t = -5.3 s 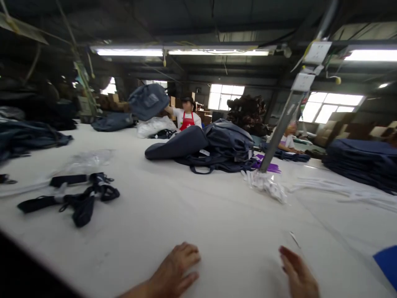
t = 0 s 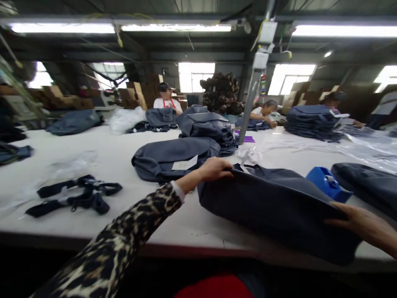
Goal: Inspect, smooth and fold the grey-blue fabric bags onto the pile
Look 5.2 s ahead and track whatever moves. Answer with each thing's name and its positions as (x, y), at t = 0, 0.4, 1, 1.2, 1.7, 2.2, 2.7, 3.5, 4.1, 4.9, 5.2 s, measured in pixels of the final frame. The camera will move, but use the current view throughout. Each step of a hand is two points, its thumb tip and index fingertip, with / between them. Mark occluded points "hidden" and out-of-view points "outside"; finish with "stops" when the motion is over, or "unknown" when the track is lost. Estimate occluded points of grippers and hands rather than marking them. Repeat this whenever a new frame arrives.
grey-blue fabric bag with tags: (276, 207) (273, 209) (266, 204) (266, 205) (264, 207) (269, 204) (268, 207) (281, 211) (270, 214) (261, 213) (263, 213)
left hand: (231, 181)/(227, 180) (221, 182)/(218, 181) (223, 203)/(222, 206) (220, 207)/(219, 211) (210, 213)/(220, 210) (235, 202)/(239, 200) (230, 220)/(238, 214) (247, 218)/(248, 216) (192, 217)/(193, 212) (199, 218)/(197, 213) (193, 214)/(190, 217)

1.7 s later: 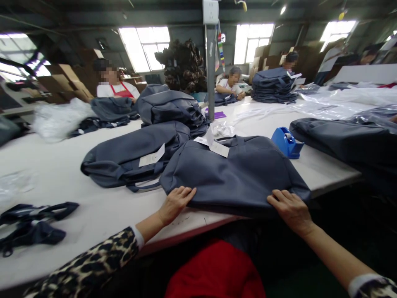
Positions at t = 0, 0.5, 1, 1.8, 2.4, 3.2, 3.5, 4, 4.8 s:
grey-blue fabric bag with tags: (234, 175) (238, 171) (238, 174) (248, 175) (237, 181) (230, 182) (232, 182) (231, 184) (230, 180)
left hand: (186, 196)/(196, 190) (208, 179)/(211, 176) (206, 197)/(213, 189) (220, 190)/(221, 189) (163, 209)/(166, 203) (173, 207)/(170, 202) (167, 204)/(165, 207) (167, 206)/(164, 197) (200, 191)/(200, 177)
right hand: (277, 199)/(271, 201) (268, 175)/(259, 169) (265, 200)/(254, 194) (249, 197)/(242, 181) (241, 206)/(231, 194) (247, 212)/(229, 205) (243, 211)/(220, 209) (240, 207)/(215, 208) (233, 210)/(210, 210)

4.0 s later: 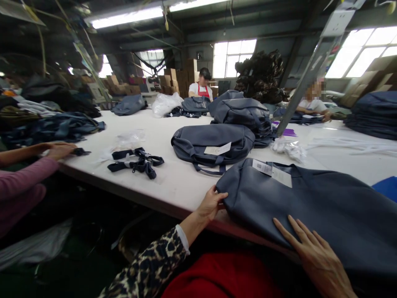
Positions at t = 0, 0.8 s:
grey-blue fabric bag with tags: (307, 211) (301, 206)
left hand: (230, 194)/(225, 186) (258, 199)/(260, 186)
right hand: (304, 241)/(275, 223) (290, 239)/(265, 221)

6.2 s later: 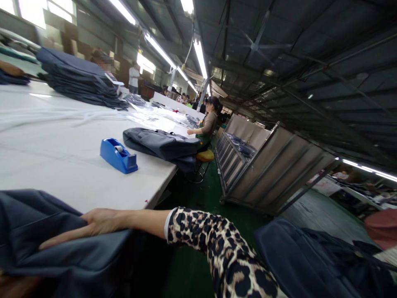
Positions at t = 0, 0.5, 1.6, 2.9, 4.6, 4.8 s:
grey-blue fabric bag with tags: (47, 240) outside hidden hidden hidden hidden
right hand: (48, 253)/(58, 250) (82, 211)/(91, 214) (106, 188)/(111, 194) (146, 211)/(138, 209) outside outside

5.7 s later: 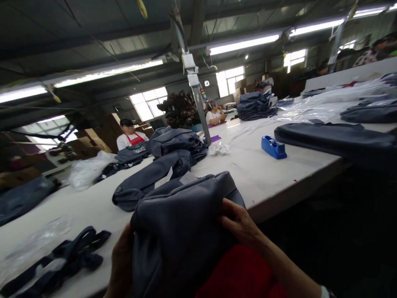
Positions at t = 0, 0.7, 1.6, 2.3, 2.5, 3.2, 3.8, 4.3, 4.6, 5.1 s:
grey-blue fabric bag with tags: (183, 228) (190, 223) (201, 206) (208, 199) (210, 198) (209, 193) (210, 192) (207, 191) (208, 186) (210, 185)
left hand: (145, 233)/(140, 221) (158, 226)/(156, 217) (162, 222)/(165, 215) (219, 232)/(221, 224) (226, 231)/(234, 218) (234, 223)/(245, 211) (247, 217)/(252, 206) (240, 216)/(247, 204) (235, 207)/(242, 198) (241, 199)/(244, 186)
right hand: (219, 217)/(216, 213) (219, 208)/(219, 211) (250, 184)/(255, 192) (269, 180)/(277, 186) (270, 179)/(278, 184) (269, 206)/(263, 186) (270, 206)/(259, 191) (252, 182)/(249, 180) (242, 175)/(249, 183) (247, 168)/(256, 176)

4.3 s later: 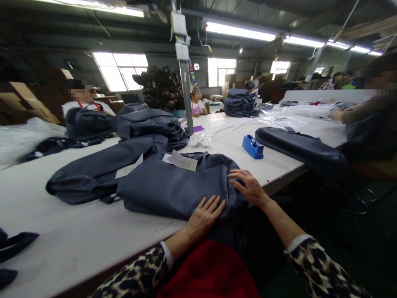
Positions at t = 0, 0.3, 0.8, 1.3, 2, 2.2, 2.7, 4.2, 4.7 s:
grey-blue fabric bag with tags: (183, 187) (184, 181) (186, 180) (184, 177) (177, 192) (174, 205) (170, 216) (201, 202) (203, 194)
left hand: (215, 215)/(224, 203) (210, 205)/(219, 196) (218, 197)/(223, 184) (225, 198)/(223, 181) (194, 230)/(205, 216) (177, 252)/(190, 233) (151, 262)/(162, 244) (159, 232)/(159, 212) (181, 234)/(184, 212)
right hand: (233, 181)/(230, 179) (223, 172)/(228, 181) (229, 165)/(235, 174) (236, 183)/(237, 180) (242, 192)/(242, 188) (234, 203)/(232, 198) (231, 238)/(227, 232) unknown

